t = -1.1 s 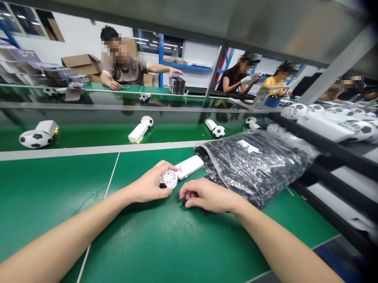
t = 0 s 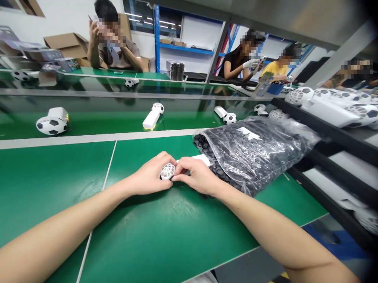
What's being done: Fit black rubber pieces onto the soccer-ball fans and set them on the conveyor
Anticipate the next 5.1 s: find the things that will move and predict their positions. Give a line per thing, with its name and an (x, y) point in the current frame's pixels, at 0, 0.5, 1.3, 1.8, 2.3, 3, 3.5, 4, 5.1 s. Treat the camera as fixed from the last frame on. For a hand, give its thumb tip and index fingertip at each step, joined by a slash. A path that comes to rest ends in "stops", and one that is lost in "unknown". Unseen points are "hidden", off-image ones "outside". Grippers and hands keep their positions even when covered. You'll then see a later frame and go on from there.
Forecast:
white soccer-ball handheld fan: (177, 167) (154, 140) (125, 114) (136, 115) stops
white soccer-ball handheld fan: hidden outside hidden hidden hidden outside (19, 146) (77, 180) (151, 168)
bunch of black rubber pieces: (203, 189) (203, 189) (203, 189) (215, 175) (208, 176) (184, 163) (192, 147) (202, 159) (202, 159)
left hand: (170, 180)/(175, 170) (149, 158)/(152, 142) (129, 122)/(108, 113) (133, 127)/(119, 118) (134, 128)/(128, 120) (43, 120)/(30, 108) unknown
right hand: (173, 177)/(177, 178) (190, 170)/(192, 169) (196, 158)/(191, 159) (218, 176)/(216, 172) (215, 187)/(216, 178) (192, 173)/(191, 163) (187, 168)/(184, 163) (183, 168)/(183, 169) (190, 169)/(185, 169)

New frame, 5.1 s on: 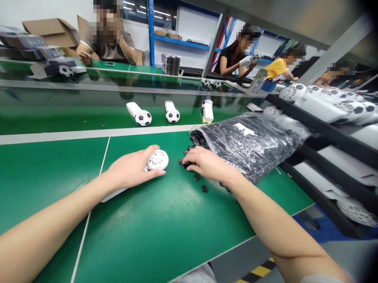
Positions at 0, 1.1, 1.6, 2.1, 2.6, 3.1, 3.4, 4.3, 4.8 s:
white soccer-ball handheld fan: (149, 165) (158, 165) (158, 165) (148, 163) (150, 164) (152, 164) (153, 162) (160, 162) (160, 160)
left hand: (163, 171)/(159, 150) (169, 175)/(168, 154) (166, 175)/(166, 152) (149, 167)/(165, 151) (148, 166)/(165, 150) (170, 177)/(165, 154) (169, 175)/(167, 155) (159, 182)/(172, 161) (171, 179)/(172, 164)
right hand: (187, 166)/(183, 166) (167, 175)/(166, 156) (170, 167)/(169, 155) (179, 159)/(178, 159) (173, 171)/(171, 171) (169, 173)/(174, 170) (167, 172)/(173, 161) (184, 157)/(182, 160) (169, 176)/(172, 170)

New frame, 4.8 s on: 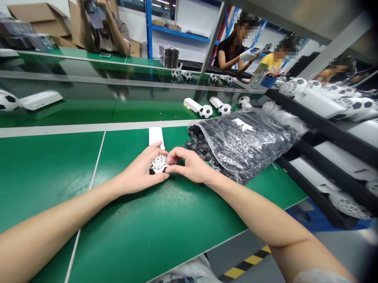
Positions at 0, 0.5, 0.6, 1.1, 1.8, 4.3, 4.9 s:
white soccer-ball handheld fan: (157, 155) (159, 155) (160, 155) (157, 154) (163, 157) (155, 101) (155, 101)
white soccer-ball handheld fan: hidden hidden hidden hidden hidden (45, 108) (136, 148)
left hand: (168, 174)/(170, 159) (164, 176)/(168, 159) (165, 178)/(169, 159) (158, 175)/(161, 154) (159, 175)/(165, 155) (56, 110)/(45, 105) (155, 162)/(149, 145)
right hand: (166, 171)/(169, 165) (179, 146)/(180, 147) (185, 142)/(185, 144) (187, 145)/(182, 144) (161, 170)/(165, 169) (190, 148)/(190, 149) (191, 147)/(187, 148)

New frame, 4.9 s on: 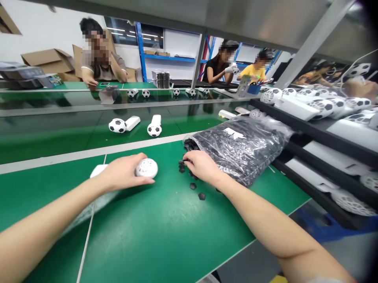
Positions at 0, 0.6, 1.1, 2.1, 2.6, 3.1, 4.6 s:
white soccer-ball handheld fan: (136, 169) (151, 181) (155, 178) (149, 173) (150, 171) (151, 171) (156, 172)
left hand: (154, 180)/(148, 164) (162, 185)/(163, 161) (168, 186)/(166, 162) (146, 176)/(165, 161) (146, 173)/(165, 162) (150, 175)/(164, 162) (167, 192)/(169, 168)
right hand: (188, 161)/(184, 162) (178, 166)/(175, 167) (166, 182)/(170, 178) (180, 164)/(180, 164) (185, 163)/(180, 160) (175, 171)/(169, 171) (183, 156)/(180, 155)

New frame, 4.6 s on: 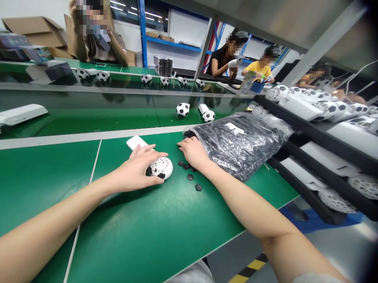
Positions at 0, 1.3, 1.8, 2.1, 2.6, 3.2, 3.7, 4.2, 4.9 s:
white soccer-ball handheld fan: (154, 160) (158, 156) (163, 151) (161, 157) (163, 154) (164, 160) (160, 161) (152, 157) (133, 103)
left hand: (164, 181)/(168, 158) (159, 173)/(166, 156) (153, 167)/(159, 150) (153, 172)/(162, 155) (156, 167)/(158, 151) (154, 175)/(162, 160) (161, 173)/(163, 162) (159, 173)/(163, 162) (145, 123)/(132, 110)
right hand: (181, 147)/(178, 146) (179, 150)/(182, 151) (186, 159)/(183, 157) (187, 159)/(185, 158) (187, 159)/(183, 157) (168, 168)/(166, 171) (161, 169)/(163, 171) (160, 168)/(167, 166) (165, 172)/(165, 170)

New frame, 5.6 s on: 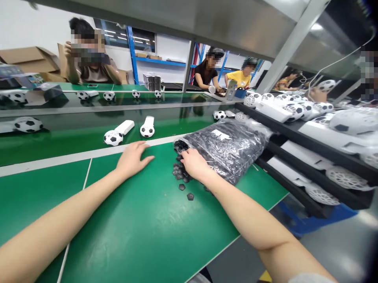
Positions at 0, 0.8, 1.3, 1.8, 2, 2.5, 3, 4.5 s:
bunch of black rubber pieces: (181, 170) (166, 164) (167, 162) (166, 162) (166, 162) (164, 163) (162, 164) (161, 159)
left hand: (155, 158)/(151, 149) (164, 169)/(161, 160) (161, 166)/(161, 165) (163, 166)/(162, 168) (162, 166)/(162, 168) (168, 171)/(164, 172) (168, 169)/(164, 172) (139, 151)/(148, 155)
right hand: (183, 159)/(184, 157) (176, 165)/(171, 163) (171, 169)/(169, 169) (171, 170)/(168, 169) (173, 169)/(167, 168) (165, 175)/(162, 168) (164, 176)/(163, 170) (156, 193)/(149, 183)

